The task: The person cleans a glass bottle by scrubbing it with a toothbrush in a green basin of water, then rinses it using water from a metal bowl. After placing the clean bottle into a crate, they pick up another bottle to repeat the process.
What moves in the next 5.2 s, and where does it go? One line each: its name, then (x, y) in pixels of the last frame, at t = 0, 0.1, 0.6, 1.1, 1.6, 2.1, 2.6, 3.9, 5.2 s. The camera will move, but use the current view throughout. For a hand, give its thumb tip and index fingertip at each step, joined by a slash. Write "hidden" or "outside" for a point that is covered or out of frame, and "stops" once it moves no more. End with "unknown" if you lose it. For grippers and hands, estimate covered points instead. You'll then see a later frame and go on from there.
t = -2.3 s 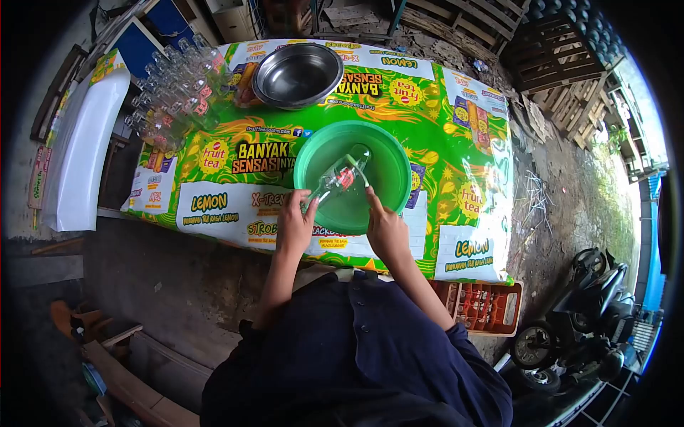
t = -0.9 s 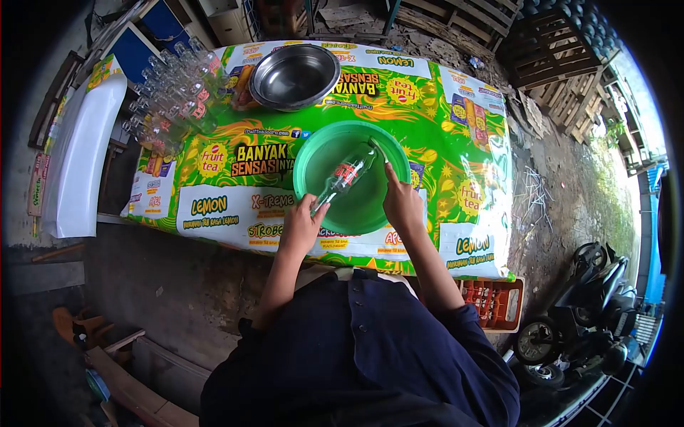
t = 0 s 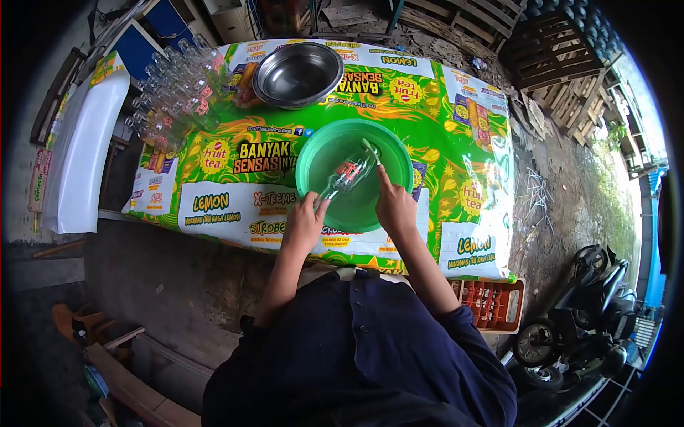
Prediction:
green and white toothbrush: (379, 163) (369, 177) (396, 192) (382, 171) (374, 196) (355, 189) (392, 162) (380, 200) (369, 179)
left hand: (328, 201)/(317, 201) (326, 200)/(317, 201) (328, 201)/(318, 195) (328, 200)/(318, 194) (320, 192)/(320, 183) (330, 198)/(323, 182) (328, 196)/(322, 184) (331, 204)/(319, 191) (321, 190)/(317, 185)
right hand: (385, 194)/(380, 167) (378, 213)/(370, 186) (398, 214)/(396, 191) (386, 203)/(385, 176) (381, 228)/(378, 203) (373, 223)/(364, 194) (400, 188)/(395, 164) (386, 230)/(384, 205) (384, 209)/(374, 181)

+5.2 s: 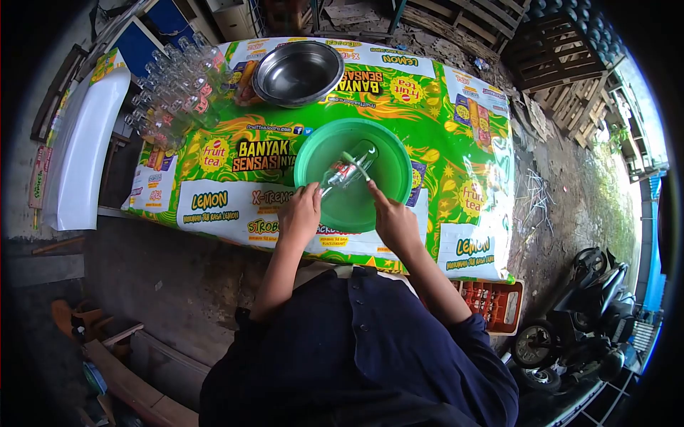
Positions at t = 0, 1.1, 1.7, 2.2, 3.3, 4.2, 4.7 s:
green and white toothbrush: (368, 179) (360, 187) (359, 189) (388, 171) (384, 173) (367, 180) (375, 206)
left hand: (319, 190)/(315, 185) (323, 191)/(313, 188) (333, 194)/(323, 181) (335, 193)/(323, 183) (338, 189)/(321, 190) (336, 185)/(323, 168) (357, 184)/(334, 165)
right hand: (382, 210)/(372, 181) (375, 219)/(367, 193) (378, 218)/(367, 191) (394, 198)/(391, 174) (389, 205)/(386, 177) (375, 217)/(372, 185) (385, 233)/(380, 210)

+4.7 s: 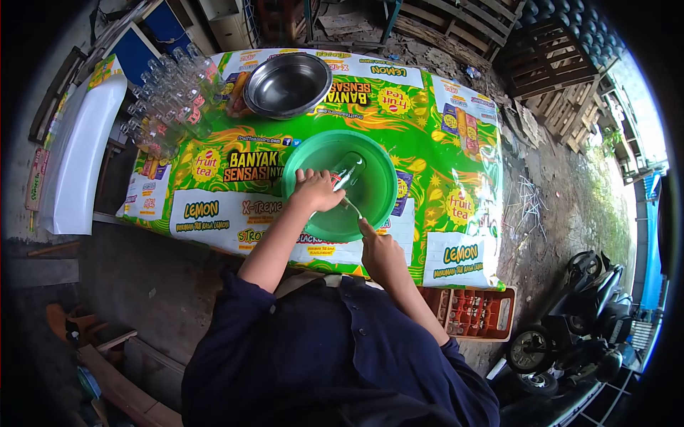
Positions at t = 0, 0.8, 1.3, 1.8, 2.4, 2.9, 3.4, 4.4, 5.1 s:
clear glass bottle with red label: (339, 175) (314, 145) (306, 171) (305, 195) (319, 203) (323, 196) stops
green and white toothbrush: (359, 216) (393, 202) (384, 201) (355, 201) (355, 201) (374, 187) (354, 193) (361, 188) (369, 191)
left hand: (343, 194)/(321, 176) (327, 146)/(316, 117) (313, 172)/(292, 152) (296, 209)/(277, 186) (308, 221)/(298, 202) (312, 221)/(306, 207) (320, 224)/(315, 219) (313, 223)/(311, 203) (312, 225)/(299, 198)
right hand: (369, 242)/(364, 220) (398, 231)/(397, 209) (388, 227)/(387, 207) (361, 231)/(358, 208) (365, 235)/(358, 205) (379, 217)/(378, 189) (363, 224)/(358, 198) (368, 216)/(362, 193) (377, 219)/(371, 196)

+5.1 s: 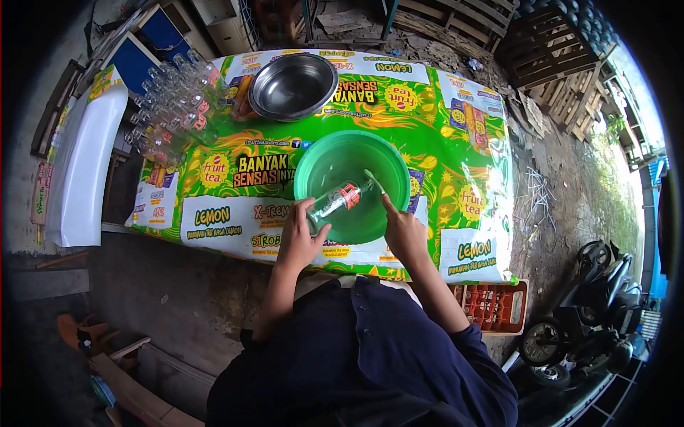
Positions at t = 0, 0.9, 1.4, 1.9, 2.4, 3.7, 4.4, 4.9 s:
left hand: (327, 228)/(313, 202) (329, 228)/(325, 207) (334, 227)/(329, 207) (331, 230)/(324, 203) (328, 228)/(326, 204) (331, 229)/(317, 204) (338, 232)/(330, 205) (331, 232)/(320, 206)

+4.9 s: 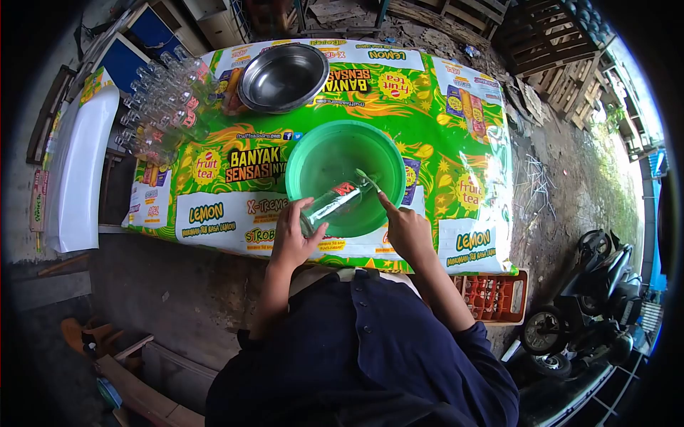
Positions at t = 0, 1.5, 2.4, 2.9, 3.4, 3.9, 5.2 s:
clear glass bottle with red label: (335, 201) (334, 200) (342, 206) (339, 205) (326, 192) (327, 184) (230, 181)
green and white toothbrush: (378, 190) (374, 187) (375, 197) (385, 202) (372, 200) (363, 208) (371, 205)
left hand: (324, 226)/(312, 200) (324, 227)/(314, 201) (329, 237)/(332, 232) (325, 233)/(326, 215) (319, 208)/(302, 194) (320, 206)/(310, 179) (247, 174)/(229, 167)
right hand: (394, 219)/(383, 196) (394, 212)/(379, 190) (392, 223)/(380, 202) (401, 229)/(390, 208) (382, 234)/(376, 204) (371, 243)/(368, 211) (386, 219)/(388, 216)

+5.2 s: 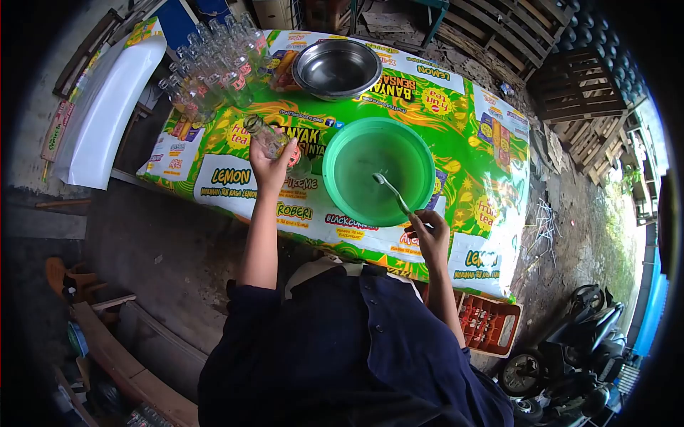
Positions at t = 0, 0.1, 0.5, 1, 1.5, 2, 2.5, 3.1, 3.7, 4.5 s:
clear glass bottle with red label: (275, 143) (275, 145) (287, 139) (305, 138) stops
green and white toothbrush: (401, 200) (402, 201) (411, 198) (390, 134) (326, 84) (287, 102) (283, 96) (280, 102) (286, 94) (283, 94)
left hand: (293, 141)/(277, 130) (288, 140)/(277, 134) (305, 137)/(297, 133) (324, 147)/(312, 130) stops
right hand: (412, 215)/(413, 214) (417, 214)/(418, 215) (436, 199)/(437, 200) (441, 129)/(434, 133) (335, 71)/(344, 61) (277, 101)/(280, 83) (265, 90)/(280, 81) (269, 98)/(275, 95) (275, 80)/(285, 67) (267, 85)/(280, 74)

